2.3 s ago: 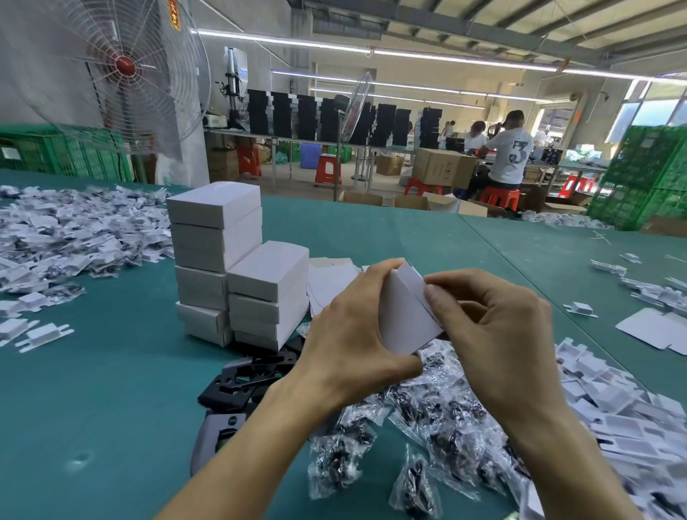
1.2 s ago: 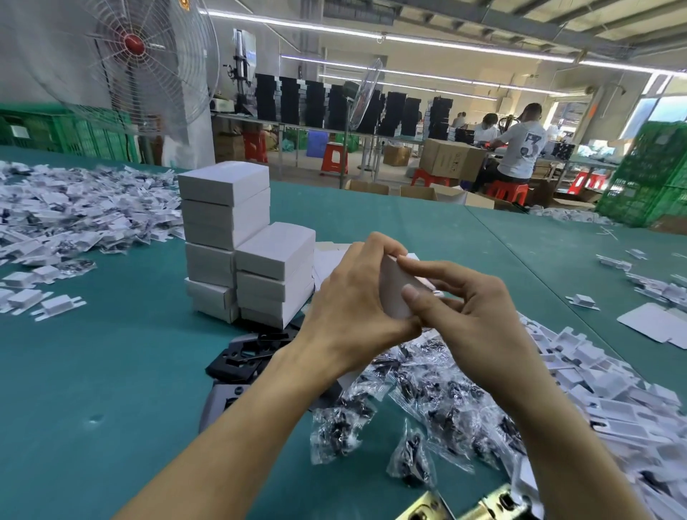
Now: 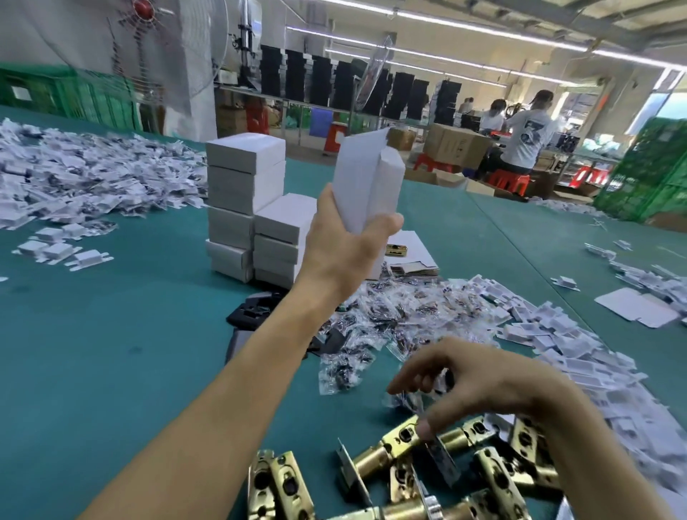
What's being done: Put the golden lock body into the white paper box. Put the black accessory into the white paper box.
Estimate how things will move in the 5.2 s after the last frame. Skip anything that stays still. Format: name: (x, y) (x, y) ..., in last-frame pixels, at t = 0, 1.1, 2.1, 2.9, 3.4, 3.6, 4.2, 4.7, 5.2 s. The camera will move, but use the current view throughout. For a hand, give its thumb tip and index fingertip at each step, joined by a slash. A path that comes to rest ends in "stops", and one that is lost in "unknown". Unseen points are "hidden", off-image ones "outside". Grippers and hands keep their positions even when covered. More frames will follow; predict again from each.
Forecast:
white paper box: (365, 193) (401, 278) (388, 257) (392, 257) (383, 258) (388, 258) (366, 242) (323, 206) (314, 198)
golden lock body: (381, 452) (477, 241) hidden hidden hidden hidden hidden hidden hidden
small white plastic insert: hidden hidden hidden (510, 328) (447, 204) (423, 215) hidden hidden hidden
black strike plate: hidden hidden hidden (258, 358) (258, 358) (258, 358) (258, 358) (290, 339) (273, 348)
left hand: (399, 213)/(364, 188) (412, 317)/(396, 252) (411, 272)/(404, 256) (415, 283)/(410, 255) (411, 290)/(395, 253) (408, 294)/(396, 259) (383, 277)/(374, 245) (335, 220)/(312, 200) (333, 217)/(313, 211)
right hand: (410, 431)/(386, 390) (499, 227)/(499, 212) (479, 289)/(460, 283) (519, 327)/(513, 318) (463, 199)/(473, 177) (431, 211)/(430, 205) (444, 219)/(450, 216) (292, 353)/(280, 323) (249, 384)/(277, 354)

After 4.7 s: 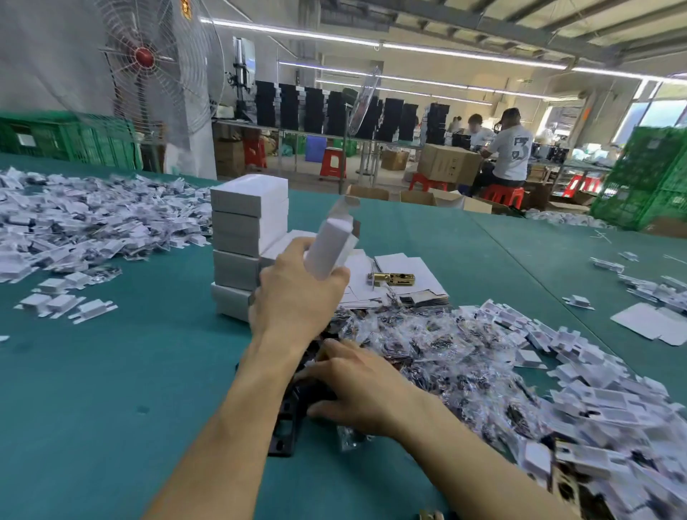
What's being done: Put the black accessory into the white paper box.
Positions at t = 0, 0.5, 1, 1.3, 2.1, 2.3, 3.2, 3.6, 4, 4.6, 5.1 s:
white paper box: (331, 247) (322, 240) (349, 256) (393, 299) (416, 310) (416, 309) (420, 317) (360, 277) (399, 298) (415, 298) (431, 329)
black strike plate: (306, 395) (290, 407) (411, 325) (453, 289) (476, 288) (463, 291) hidden hidden hidden hidden hidden
small clear bag of screws: hidden hidden hidden hidden hidden hidden hidden hidden (425, 379) (534, 252) (456, 295)
left hand: (344, 261)/(319, 241) (343, 259)/(321, 253) (362, 277)/(348, 263) (397, 332)/(398, 301) (421, 346)/(432, 304) (423, 345)/(434, 301) (425, 352)/(436, 309) (378, 284)/(363, 273) (419, 327)/(415, 294) (425, 339)/(425, 313) (437, 359)/(437, 332)
right hand: (307, 402)/(291, 368) (263, 442)/(291, 404) (416, 327)/(423, 312) (463, 290)/(463, 283) (465, 288)/(460, 270) (466, 289)/(462, 272) (464, 290)/(454, 292) (459, 320)/(452, 309) (411, 394)/(429, 370) (546, 255)/(553, 244) (475, 281)/(480, 276)

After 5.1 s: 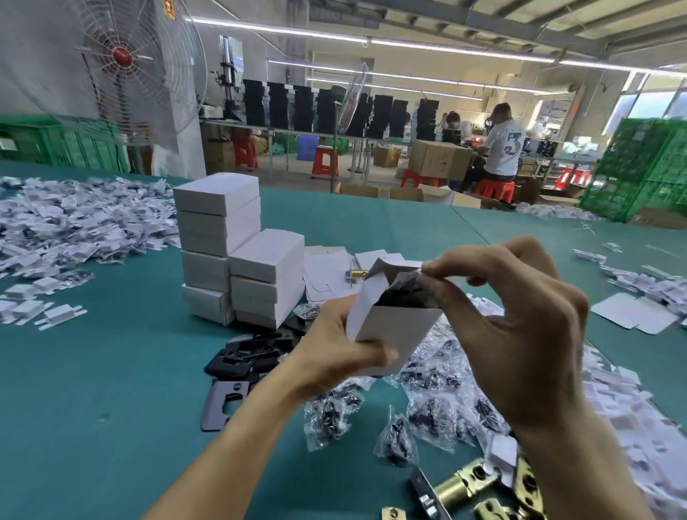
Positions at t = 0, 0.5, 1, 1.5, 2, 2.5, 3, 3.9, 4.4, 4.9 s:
white paper box: (392, 325) (385, 323) (385, 327) (387, 366) (390, 367) (393, 373) (392, 372) (404, 305) (287, 236) (272, 236)
left hand: (395, 355)/(400, 328) (390, 350)/(401, 321) (400, 341)/(403, 316) (401, 345)/(386, 307) (398, 339)/(376, 332) (406, 341)/(378, 321) (387, 319)/(389, 312) (444, 356)/(389, 269) (310, 244)/(253, 230) (297, 264)/(258, 240)
right hand: (426, 275)/(431, 269) (407, 290)/(396, 266) (418, 292)/(427, 262) (406, 329)/(397, 327) (404, 328)/(403, 326) (410, 324)/(410, 318) (410, 333)/(408, 322) (440, 299)/(435, 293) (403, 310)/(386, 295) (398, 317)/(384, 306)

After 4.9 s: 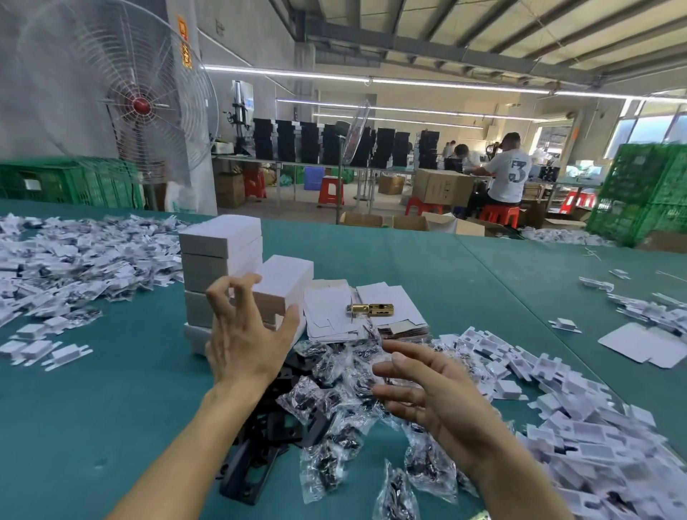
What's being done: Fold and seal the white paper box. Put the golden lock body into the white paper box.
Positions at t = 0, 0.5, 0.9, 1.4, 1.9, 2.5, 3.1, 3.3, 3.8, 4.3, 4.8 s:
white paper box: (390, 303) (390, 303) (390, 303) (388, 302) (399, 298) (430, 281) (336, 298) (363, 353) (382, 378) (381, 390) (403, 338)
left hand: (294, 304)/(257, 281) (323, 328)/(318, 321) (385, 350)/(376, 311) (390, 357)/(365, 299) (393, 359)/(364, 299) (390, 351)/(362, 300) (384, 284)/(328, 260) (375, 313)/(381, 292) (396, 327)/(356, 280) (390, 320)/(372, 326) (440, 377)/(393, 281)
right hand: (392, 359)/(380, 347) (390, 367)/(379, 360) (421, 329)/(406, 326) (395, 324)/(417, 324) (432, 304)/(430, 317) (439, 320)/(453, 307) (354, 362)/(353, 347) (394, 328)/(393, 293) (398, 321)/(386, 319) (403, 313)/(388, 343) (427, 307)/(410, 311)

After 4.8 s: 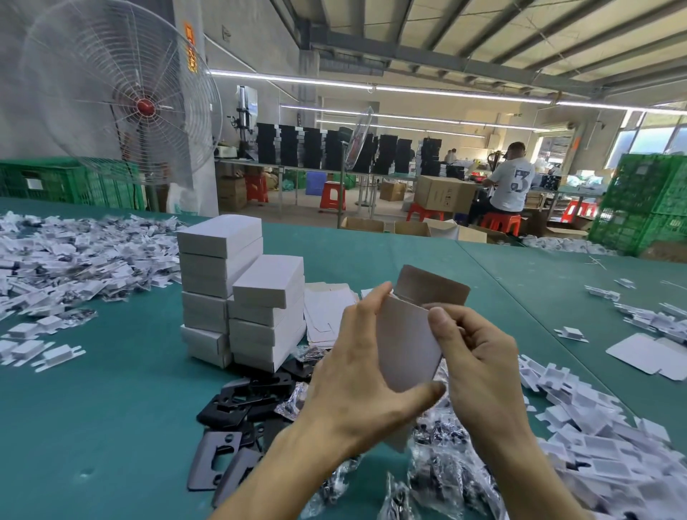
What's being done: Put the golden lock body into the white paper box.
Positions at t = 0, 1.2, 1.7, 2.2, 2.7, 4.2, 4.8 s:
white paper box: (410, 343) (397, 342) (380, 339) (370, 334) (379, 290) (368, 278) (382, 305)
golden lock body: hidden hidden hidden hidden outside outside (452, 430)
left hand: (448, 385)/(399, 283) (412, 382)/(380, 282) (408, 365)/(360, 271) (406, 348)/(385, 295) (362, 279)/(384, 309) (403, 322)/(342, 269) (412, 357)/(362, 294)
right hand: (435, 312)/(416, 315) (412, 325)/(417, 324) (391, 337)/(382, 311) (383, 341)/(381, 329) (401, 337)/(431, 280) outside (440, 421)/(444, 415)

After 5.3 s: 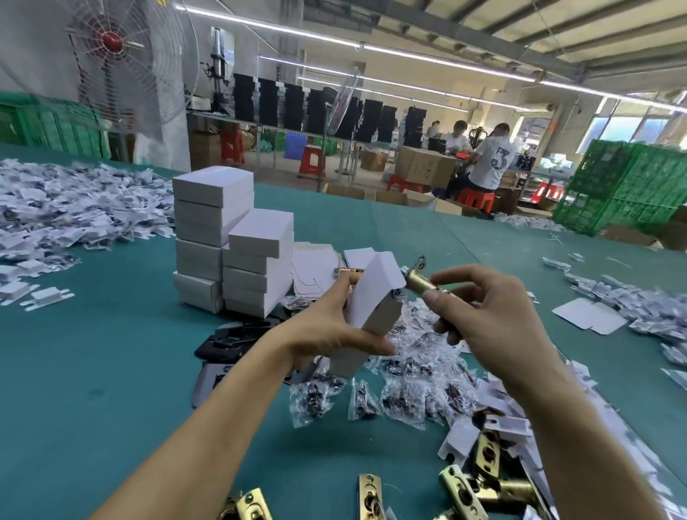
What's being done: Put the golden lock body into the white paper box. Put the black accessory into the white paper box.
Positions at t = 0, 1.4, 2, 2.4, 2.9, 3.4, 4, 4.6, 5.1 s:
white paper box: (368, 309) (394, 316) (375, 287) (383, 289) (387, 296) (400, 298) (392, 286) (298, 218) (321, 222)
small white plastic insert: hidden hidden hidden (489, 336) (427, 268) (437, 262) hidden hidden hidden
black strike plate: hidden (243, 394) (243, 394) (243, 394) (243, 394) (243, 394) (243, 394) (261, 364) (258, 365)
left hand: (394, 348)/(377, 286) (421, 359)/(413, 286) (386, 305)/(387, 280) (394, 331)/(397, 287) (400, 341)/(399, 297) (412, 349)/(408, 314) (404, 329)/(384, 286) (309, 213)/(297, 215) (335, 239)/(321, 230)
right hand: (425, 295)/(427, 282) (412, 253)/(415, 245) (485, 379)/(481, 368) (498, 311)/(495, 326) (441, 266)/(428, 252) (440, 261)/(446, 231) (451, 259)/(451, 208) (252, 386)/(256, 368) (267, 387)/(267, 373)

